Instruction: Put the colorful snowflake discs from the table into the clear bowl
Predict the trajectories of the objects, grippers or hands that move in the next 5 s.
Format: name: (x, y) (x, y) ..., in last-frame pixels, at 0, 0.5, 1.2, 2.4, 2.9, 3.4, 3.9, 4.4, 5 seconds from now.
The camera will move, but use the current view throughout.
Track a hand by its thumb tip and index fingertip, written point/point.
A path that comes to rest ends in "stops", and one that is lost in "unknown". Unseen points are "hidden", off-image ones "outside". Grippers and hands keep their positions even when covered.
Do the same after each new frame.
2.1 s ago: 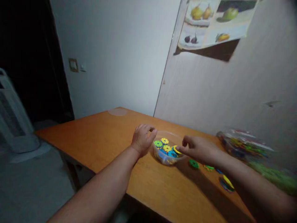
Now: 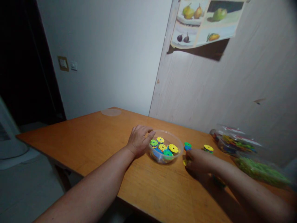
small yellow snowflake disc: (185, 162) (186, 164) (169, 152) stops
large yellow snowflake disc: hidden hidden (189, 168) (189, 168) (189, 168) (189, 168) (189, 168) (187, 166) (174, 142)
right hand: (189, 166)/(190, 165) (191, 168)/(192, 167) (173, 151)/(173, 148) (176, 150)/(168, 149) (175, 149)/(169, 148) (175, 146)/(169, 144) (191, 163)/(195, 165) (190, 170)/(190, 164) (178, 139)/(179, 140)

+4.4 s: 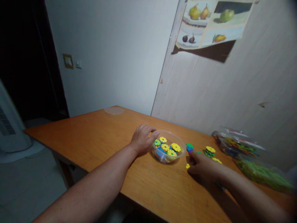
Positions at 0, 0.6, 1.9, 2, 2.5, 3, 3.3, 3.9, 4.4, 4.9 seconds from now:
large yellow snowflake disc: (188, 166) (177, 142) (176, 147) stops
green snowflake disc: (189, 146) hidden (190, 146) (189, 145) (189, 137) (165, 147) stops
teal-green snowflake disc: hidden hidden hidden hidden (189, 145) (189, 145) (189, 145) (190, 146) (190, 140) (169, 142)
right hand: (192, 171)/(191, 165) (181, 140)/(181, 140) (191, 156)/(194, 152) (192, 157)/(194, 152) (186, 139)/(190, 139) (167, 140)/(170, 137) (191, 144)/(193, 144) (195, 157)/(195, 151) (191, 143)/(191, 139) (170, 147)/(168, 140)

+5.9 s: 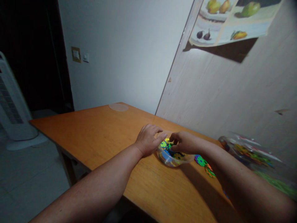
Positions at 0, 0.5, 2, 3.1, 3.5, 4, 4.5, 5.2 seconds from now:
green snowflake disc: (201, 161) (201, 161) (181, 138) (169, 141) stops
purple snowflake disc: hidden hidden (200, 162) hidden hidden (195, 163) (199, 155) (175, 144)
right hand: (173, 149)/(171, 143) (202, 153)/(201, 150) (183, 134)/(183, 137) (196, 162)/(202, 164) (198, 166)/(201, 168) (201, 169)/(201, 170) (204, 158)/(201, 158) (178, 143)/(175, 144)

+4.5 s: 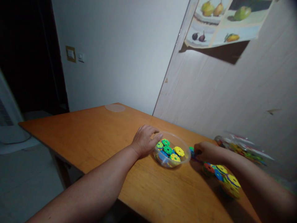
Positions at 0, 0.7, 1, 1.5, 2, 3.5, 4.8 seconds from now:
purple snowflake disc: (195, 155) (171, 145) (170, 144) (162, 141) (160, 146) stops
left hand: (162, 136)/(159, 135) (160, 134)/(159, 135) (160, 134)/(160, 135) (159, 134)/(159, 136) (158, 134)/(159, 135) (158, 134)/(159, 135) (155, 136)/(159, 135)
right hand: (200, 158)/(197, 158) (175, 144)/(171, 145) (173, 144)/(170, 143) (165, 140)/(166, 139) (181, 141)/(180, 142) (198, 144)/(196, 144) (185, 149)/(172, 154)

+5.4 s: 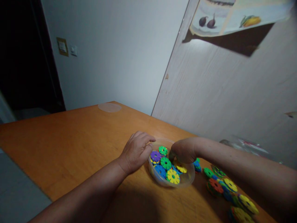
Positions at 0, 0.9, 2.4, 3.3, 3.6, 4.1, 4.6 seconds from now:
blue snowflake disc: hidden hidden (194, 157) (171, 151) (172, 153) (173, 158) (173, 158)
right hand: (184, 163)/(172, 167) (186, 176)/(174, 165) (194, 167)/(195, 161) (170, 157)/(173, 150) (170, 160)/(174, 151) (179, 152)/(176, 153) (199, 152)/(197, 153)

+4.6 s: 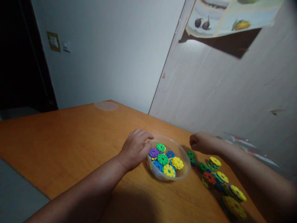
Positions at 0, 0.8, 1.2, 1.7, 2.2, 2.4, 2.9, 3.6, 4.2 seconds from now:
green snowflake disc: (191, 154) (190, 154) (182, 143) (169, 150) (170, 154) stops
right hand: (194, 148)/(193, 149) (193, 161)/(194, 156) (183, 146)/(182, 143) (167, 153)/(170, 148) (169, 155)/(170, 150) (173, 151)/(171, 150) (172, 156)/(171, 155) (170, 152)/(174, 154) (196, 154)/(197, 155)

